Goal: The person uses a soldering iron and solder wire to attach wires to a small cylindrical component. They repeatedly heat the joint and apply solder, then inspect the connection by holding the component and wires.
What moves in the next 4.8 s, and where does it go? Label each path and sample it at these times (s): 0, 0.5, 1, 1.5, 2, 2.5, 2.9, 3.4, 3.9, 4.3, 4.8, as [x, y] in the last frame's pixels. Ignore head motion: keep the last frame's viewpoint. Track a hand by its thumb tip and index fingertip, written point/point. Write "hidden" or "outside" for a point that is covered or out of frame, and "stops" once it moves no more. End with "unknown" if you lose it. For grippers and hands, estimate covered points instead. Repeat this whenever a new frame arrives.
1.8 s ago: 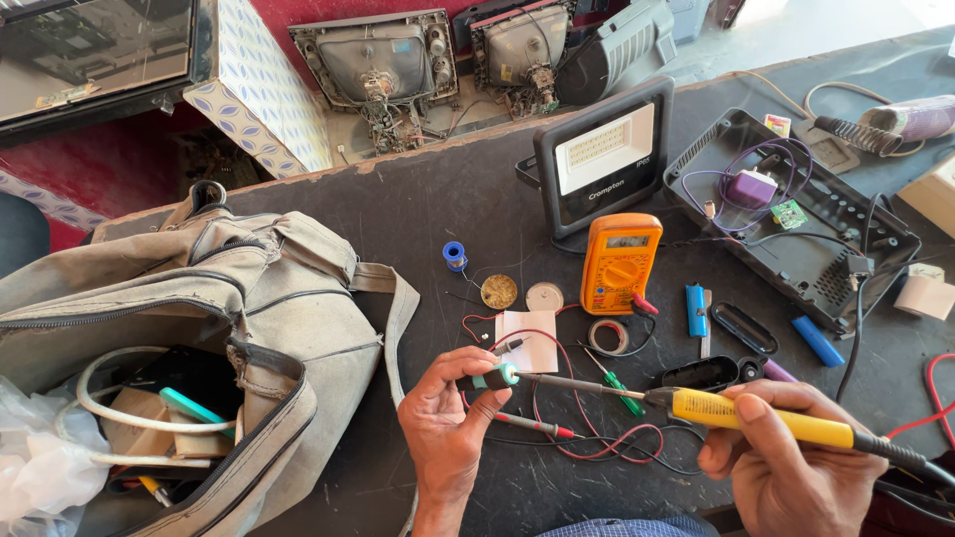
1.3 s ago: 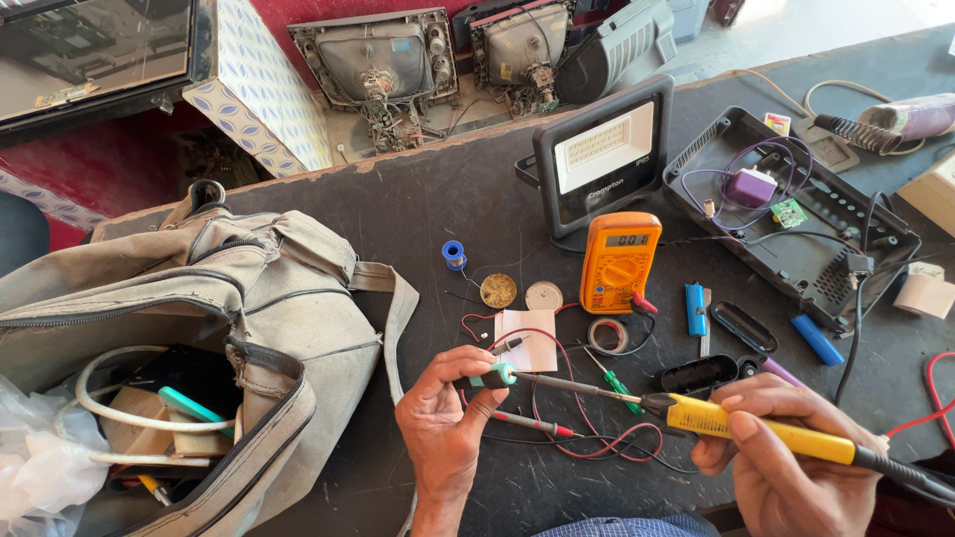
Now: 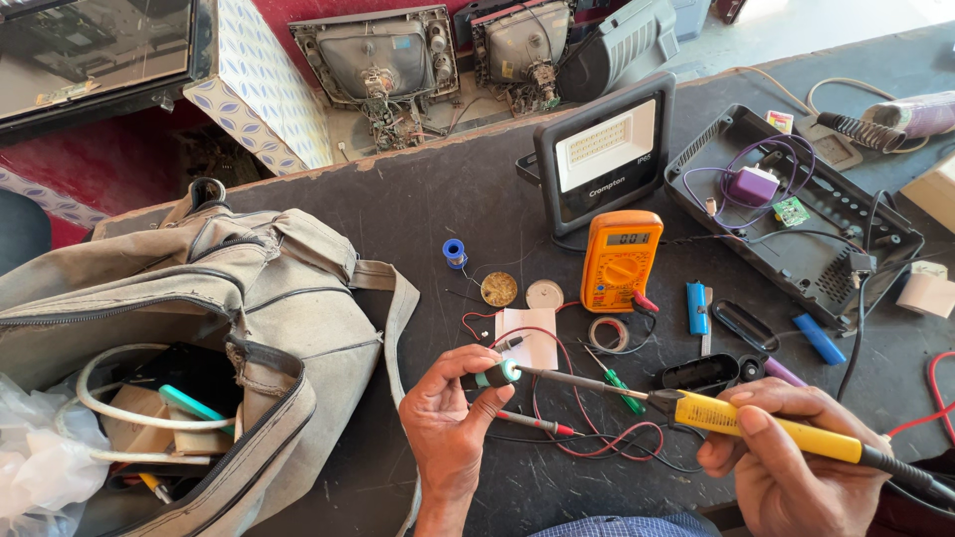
yellow soldering iron: [713, 415] [713, 419] [714, 418] [732, 391] [733, 397] [651, 375] [574, 341] [568, 332] stops
teal cylindrical battery: [494, 376] [495, 375] [496, 375] [491, 381] [494, 386] [471, 373] [439, 383] stops
left hand: [513, 390]/[491, 363] [513, 390]/[492, 364] [514, 390]/[491, 364] [511, 396]/[488, 368] [511, 401]/[486, 373] [486, 385]/[462, 364] [454, 394]/[429, 375] stops
right hand: [753, 412]/[744, 407] [751, 414]/[745, 410] [753, 419]/[746, 411] [782, 372]/[753, 387] [747, 372]/[748, 417] [688, 382]/[670, 366] [587, 341]/[579, 328] [583, 331]/[574, 321] stops

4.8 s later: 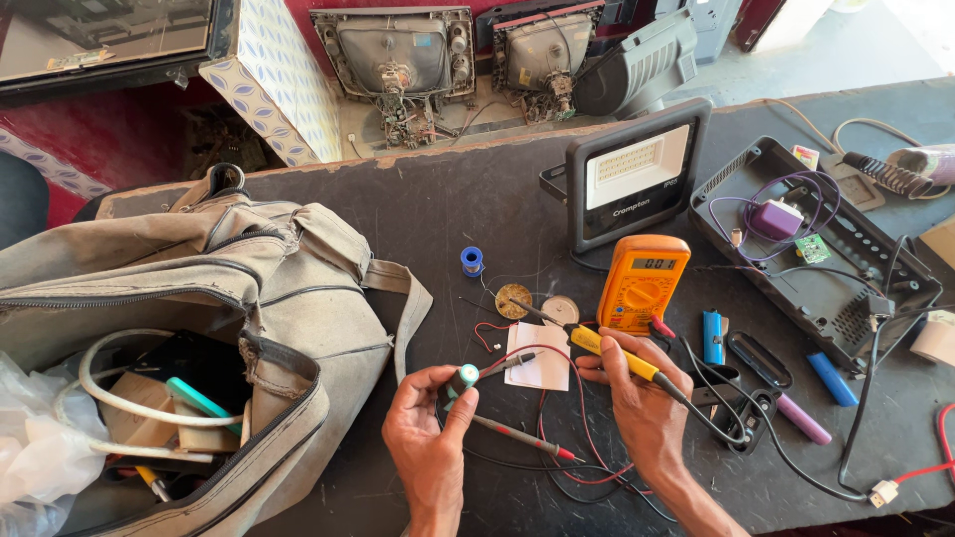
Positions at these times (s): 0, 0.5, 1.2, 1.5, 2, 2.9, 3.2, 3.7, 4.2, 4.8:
yellow soldering iron: [594, 343] [647, 371] [695, 453] [695, 455] [692, 461] [690, 461] [690, 462] [704, 455] [719, 433] [729, 435]
teal cylindrical battery: [461, 382] [478, 375] [503, 369] [503, 369] [503, 369] [502, 369] [502, 369] [501, 368] [483, 365] [499, 380]
left hand: [476, 392]/[454, 372] [496, 385]/[481, 360] [517, 382]/[505, 354] [517, 382]/[505, 354] [516, 382]/[505, 354] [516, 382]/[505, 356] [515, 383]/[503, 354] [515, 381]/[503, 352] [483, 370]/[467, 346] [487, 397]/[481, 375]
right hand: [608, 344]/[600, 332] [684, 372]/[666, 359] [749, 456]/[716, 442] [745, 458]/[715, 444] [729, 471]/[707, 453] [729, 470]/[705, 453] [730, 470]/[706, 455] [752, 467]/[728, 448] [777, 446]/[740, 434] [789, 447]/[754, 433]

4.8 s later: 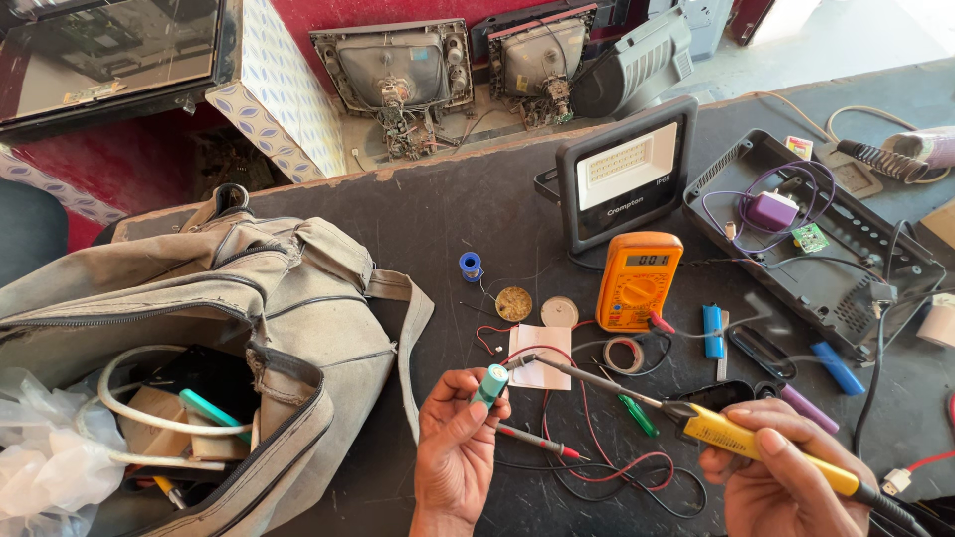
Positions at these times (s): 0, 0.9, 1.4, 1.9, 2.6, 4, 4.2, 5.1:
yellow soldering iron: [722, 433] [582, 345] [581, 343] [578, 343] [700, 459] [688, 473] stops
teal cylindrical battery: [491, 386] [468, 387] [468, 385] [472, 383] [487, 380] [493, 381] stops
left hand: [479, 404]/[473, 382] [482, 403]/[472, 381] [482, 400]/[472, 376] [484, 399]/[474, 375] [494, 388]/[483, 366] [499, 390]/[491, 365] stops
right hand: [780, 442]/[746, 429] [596, 344]/[585, 336] [595, 343]/[584, 335] [591, 343]/[580, 335] [758, 468]/[732, 446] [730, 482]/[712, 475] [730, 484]/[711, 472] [736, 480]/[716, 468]

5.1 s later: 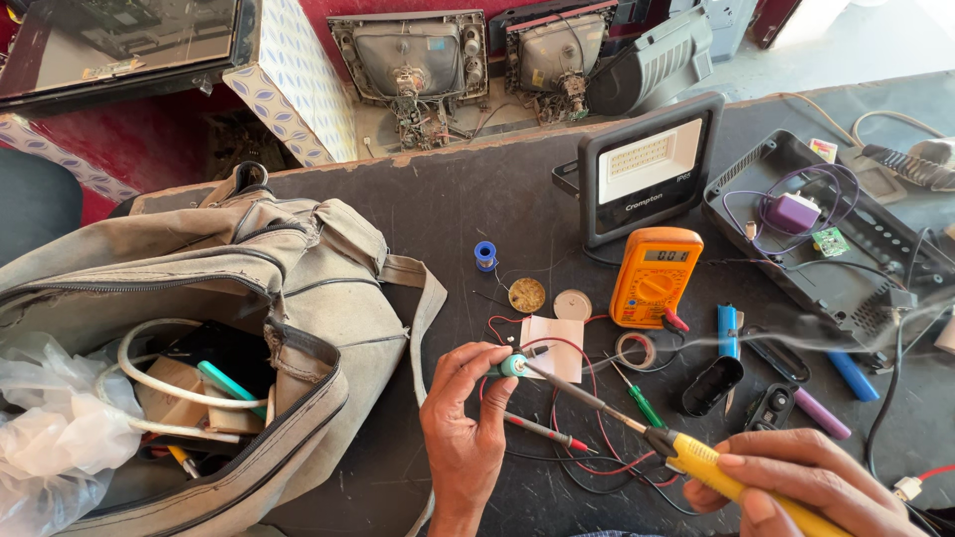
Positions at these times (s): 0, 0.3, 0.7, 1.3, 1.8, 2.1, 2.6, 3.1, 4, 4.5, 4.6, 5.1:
yellow soldering iron: [704, 464] [705, 464] [737, 443] [745, 436] [719, 413] [732, 413] [742, 419] [742, 420] [756, 419] stops
teal cylindrical battery: [510, 365] [512, 365] [509, 378] [516, 379] [487, 344] [469, 342] [448, 358] stops
thin wire lead with white connector: [500, 330] [500, 330] [500, 330] [500, 330] [500, 330] [500, 330] [502, 329] [504, 329] [494, 299] [513, 301] [516, 308] [522, 307]
left hand: [515, 375]/[509, 350] [516, 376]/[508, 351] [516, 388]/[507, 367] [520, 388]/[512, 368] [497, 354]/[485, 340] [476, 349]/[467, 333] [517, 324]/[507, 315] [503, 320]/[503, 318] [504, 293]/[508, 280] [518, 293]/[513, 287] [522, 291]/[518, 289] [528, 290]/[525, 285]
right hand: [751, 476]/[730, 464] [750, 476]/[729, 462] [788, 457]/[765, 441] [799, 451]/[775, 433] [763, 421]/[747, 407] [775, 420]/[757, 408] [787, 426]/[771, 416] [789, 429]/[771, 419] [804, 428]/[786, 414] [798, 425]/[778, 412] [796, 425]/[775, 414] [798, 425]/[775, 420]

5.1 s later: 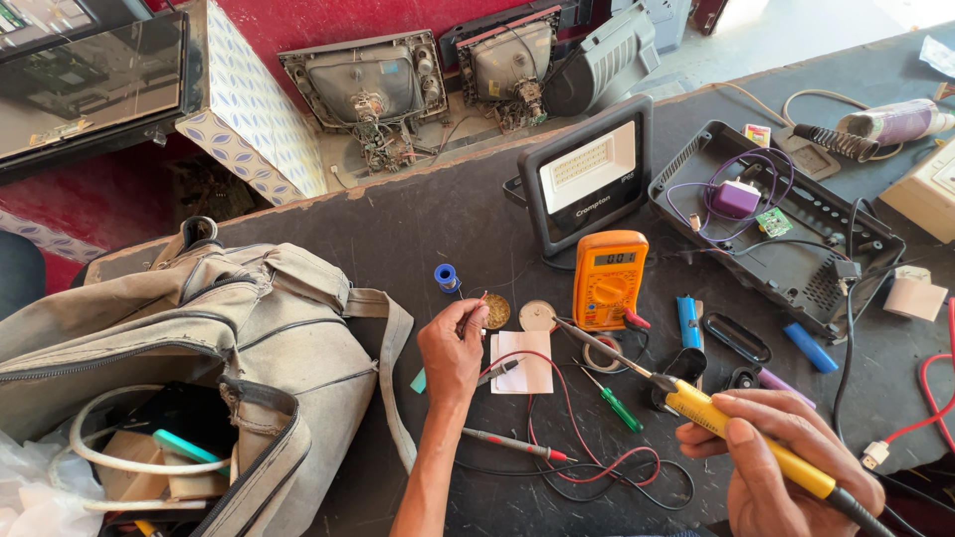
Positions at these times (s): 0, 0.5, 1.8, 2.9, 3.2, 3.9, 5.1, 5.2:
yellow soldering iron: [700, 410] [702, 410] [704, 410] [690, 407] [655, 397] [574, 349] [538, 333] [538, 334]
teal cylindrical battery: [419, 382] [419, 382] [419, 382] [419, 382] [419, 382] [419, 382] [434, 359] [433, 359]
thin wire lead with white connector: [482, 325] [478, 329] [478, 327] [478, 331] [479, 323] [476, 326] [431, 370] [431, 370]
left hand: [486, 307]/[483, 302] [478, 312]/[478, 309] [469, 316]/[476, 291] [476, 318]/[470, 319] [475, 305]/[473, 306] [471, 310]/[470, 307] [430, 349]/[429, 350] [429, 350]/[428, 351]
right hand: [740, 415]/[721, 412] [742, 412]/[722, 404] [745, 411]/[725, 401] [727, 409]/[709, 398] [687, 398]/[670, 386] [589, 350]/[579, 341] [547, 333]/[541, 324] [547, 332]/[541, 325]

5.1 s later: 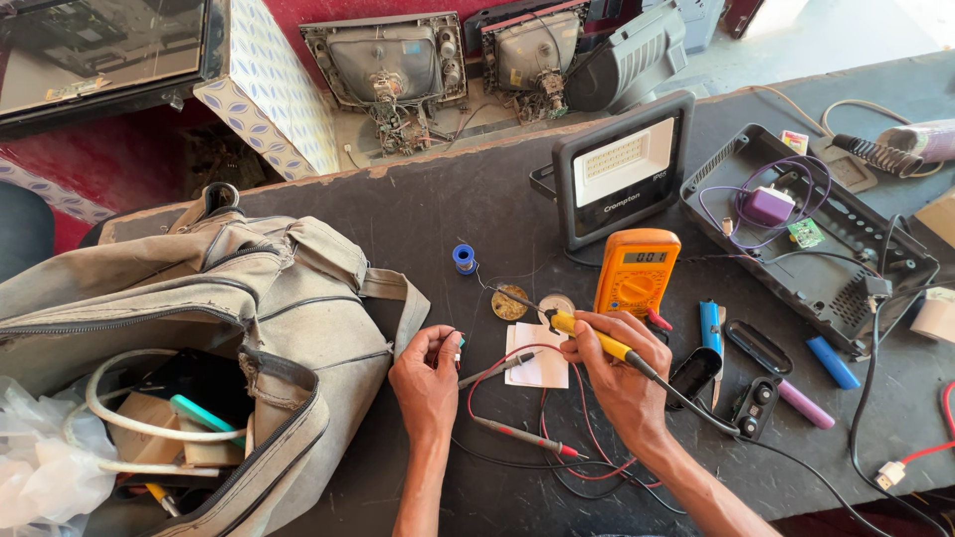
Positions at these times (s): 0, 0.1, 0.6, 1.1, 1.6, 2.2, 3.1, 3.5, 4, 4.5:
yellow soldering iron: [571, 325] [571, 326] [579, 332] [602, 349] [619, 362] outside outside outside outside [684, 521]
teal cylindrical battery: [457, 343] [456, 344] [447, 351] [455, 349] [471, 350] [549, 473] outside outside outside [585, 520]
thin wire lead with white connector: [457, 354] [456, 354] [453, 358] [453, 363] [442, 377] [514, 521] outside outside outside outside
left hand: [456, 333]/[454, 334] [455, 334]/[453, 335] [452, 343]/[454, 346] [453, 343]/[457, 346] [456, 353]/[460, 351] [532, 495]/[535, 482] outside outside outside outside/[554, 536]
right hand: [582, 326]/[574, 317] [581, 325]/[574, 317] [592, 333]/[584, 321] [622, 352]/[610, 341] [650, 368]/[635, 353] outside outside outside outside outside

